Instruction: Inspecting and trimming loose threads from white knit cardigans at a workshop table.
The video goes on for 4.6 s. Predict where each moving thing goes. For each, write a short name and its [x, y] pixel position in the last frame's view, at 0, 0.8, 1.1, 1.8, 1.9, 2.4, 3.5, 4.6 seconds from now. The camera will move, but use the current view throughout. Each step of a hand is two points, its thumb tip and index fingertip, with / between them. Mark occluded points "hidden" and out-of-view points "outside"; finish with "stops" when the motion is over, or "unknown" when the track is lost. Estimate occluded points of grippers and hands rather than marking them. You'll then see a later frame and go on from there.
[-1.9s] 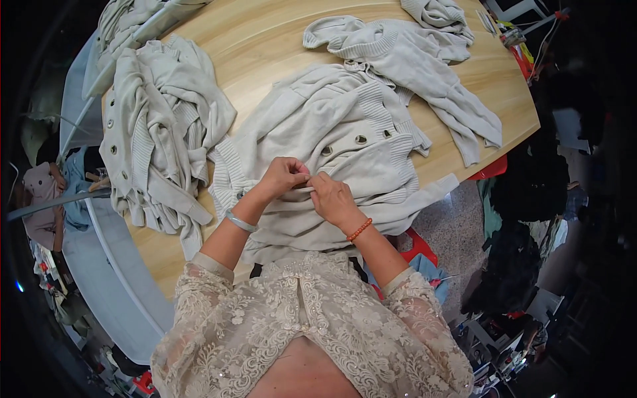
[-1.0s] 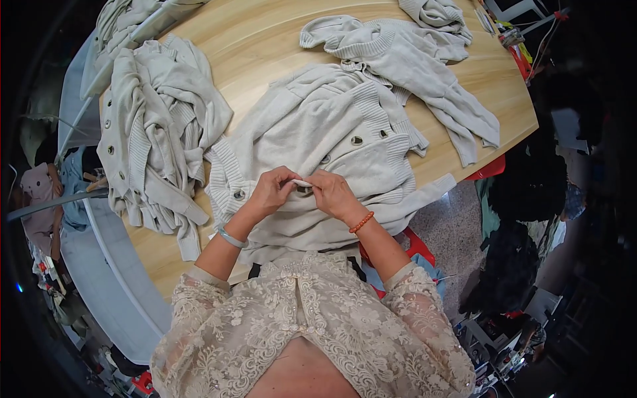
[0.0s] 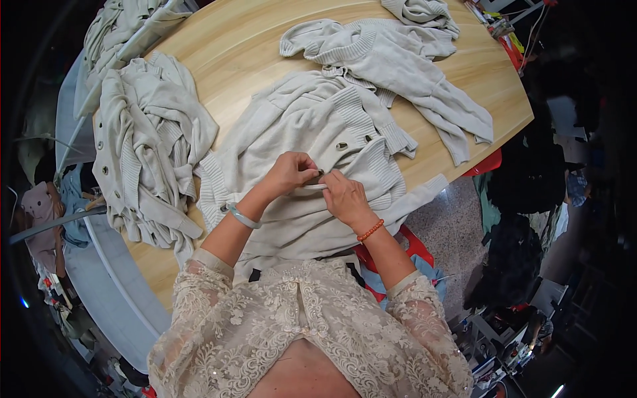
left hand: [315, 172]/[313, 171] [319, 186]/[322, 177] [313, 185]/[317, 174] [309, 177]/[311, 171] [308, 175]/[310, 172] [297, 175]/[295, 170] [335, 182]/[341, 176] [360, 179]/[362, 172]
right hand: [326, 189]/[326, 182] [323, 187]/[325, 172] [323, 187]/[324, 173] [328, 183]/[323, 170] [329, 182]/[323, 171] [344, 186]/[346, 181] [345, 186]/[347, 173] [368, 193]/[371, 187]

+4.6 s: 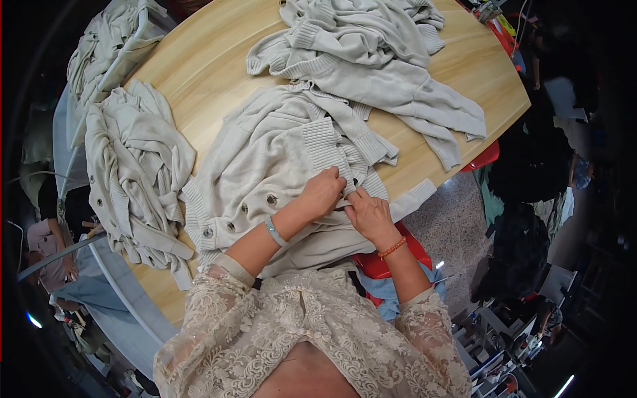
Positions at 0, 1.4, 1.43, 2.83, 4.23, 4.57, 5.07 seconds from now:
white knit buttoned cardigan: [287, 181] [286, 185] [285, 185] [402, 199] [336, 26] stops
left hand: [339, 192]/[341, 184] [323, 207]/[330, 201] [323, 209]/[330, 202] [325, 301]/[350, 234] [256, 250]/[252, 226] [243, 251]/[237, 236] [222, 250]/[217, 238]
right hand: [348, 208]/[350, 201] [346, 215]/[338, 204] [344, 217]/[338, 207] [358, 195]/[355, 182] [309, 231]/[302, 201] [307, 236]/[297, 209] [299, 231]/[290, 215]

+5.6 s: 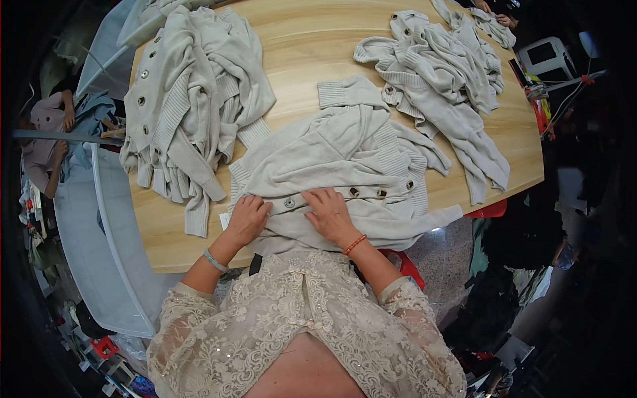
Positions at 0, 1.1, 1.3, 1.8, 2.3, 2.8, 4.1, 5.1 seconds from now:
white knit buttoned cardigan: [330, 181] [339, 171] [335, 177] [335, 181] [333, 183] [329, 180] stops
left hand: [265, 219]/[271, 205] [251, 171]/[256, 157] [265, 215]/[267, 196] [257, 214]/[264, 197] [245, 194]/[251, 192] [263, 188]/[265, 182] [269, 177]/[266, 169] [275, 197]/[278, 183]
right hand: [310, 213]/[306, 193] [421, 129]/[422, 103] [388, 173]/[392, 155] [354, 186]/[351, 180] [394, 215]/[387, 198] [409, 154]/[407, 139] [284, 198]/[285, 193] [283, 198]/[282, 185]

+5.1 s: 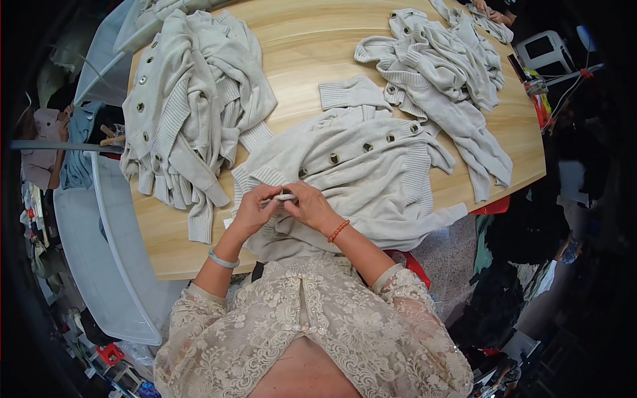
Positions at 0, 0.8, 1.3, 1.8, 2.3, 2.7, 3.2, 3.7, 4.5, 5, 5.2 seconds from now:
left hand: [280, 202]/[282, 188] [259, 186]/[261, 182] [297, 171]/[300, 162] [302, 174]/[300, 175] [293, 185]/[300, 180] [291, 183]/[296, 180] [286, 180]/[281, 175] [329, 170]/[332, 160] [327, 186]/[331, 180] [320, 182]/[324, 179] [312, 172]/[313, 168]
right hand: [287, 203]/[286, 190] [297, 197]/[295, 192] [303, 195]/[304, 191] [304, 190]/[308, 175] [314, 192]/[306, 180] [314, 191]/[307, 185] [327, 187]/[332, 184] [330, 192]/[333, 187] [337, 192]/[336, 177] [337, 187]/[332, 181] [348, 185]/[350, 182]

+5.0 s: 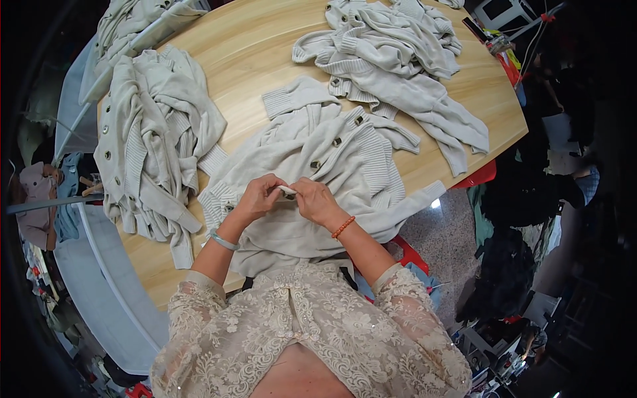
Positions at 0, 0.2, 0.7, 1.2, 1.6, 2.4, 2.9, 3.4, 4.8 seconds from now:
left hand: [280, 191]/[283, 188] [271, 183]/[272, 179] [311, 169]/[314, 159] [320, 171]/[317, 173] [308, 183]/[313, 178] [310, 168]/[313, 161] [331, 164]/[329, 163] [333, 168]/[332, 167] [318, 163]/[315, 161]
right hand: [297, 193]/[291, 188] [309, 189]/[310, 186] [319, 187]/[321, 182] [319, 186]/[323, 168] [322, 187]/[321, 178] [342, 184]/[344, 182] [337, 181]/[340, 175] [336, 181]/[339, 165] [334, 172]/[333, 168]

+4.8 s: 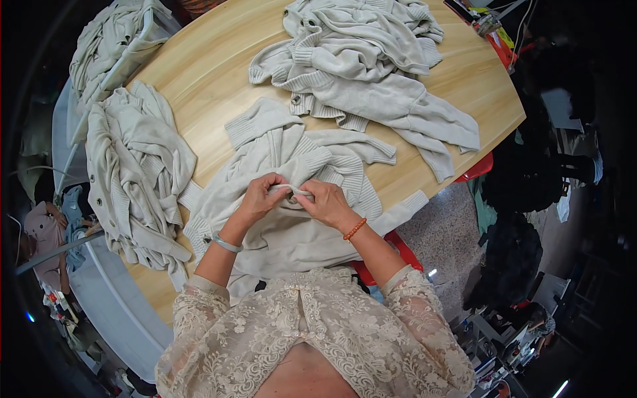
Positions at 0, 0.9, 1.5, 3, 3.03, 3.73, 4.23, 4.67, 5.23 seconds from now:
white knit buttoned cardigan: [284, 211] [290, 204] [294, 200] [276, 218] [277, 219] [275, 222] [273, 226] [327, 194] [339, 204]
left hand: [287, 189]/[285, 187] [304, 155]/[306, 157] [315, 164]/[311, 167] [303, 209]/[306, 199] [302, 211]/[304, 199] [312, 222]/[311, 205] [318, 230]/[317, 206] [268, 212]/[265, 189] [323, 265]/[296, 182]
right hand: [303, 197]/[303, 192] [321, 182]/[323, 175] [322, 182]/[322, 167] [323, 202]/[325, 210] [325, 200]/[328, 210] [338, 191]/[338, 204] [327, 223]/[323, 205] [443, 177]/[447, 151] [364, 222]/[364, 182]

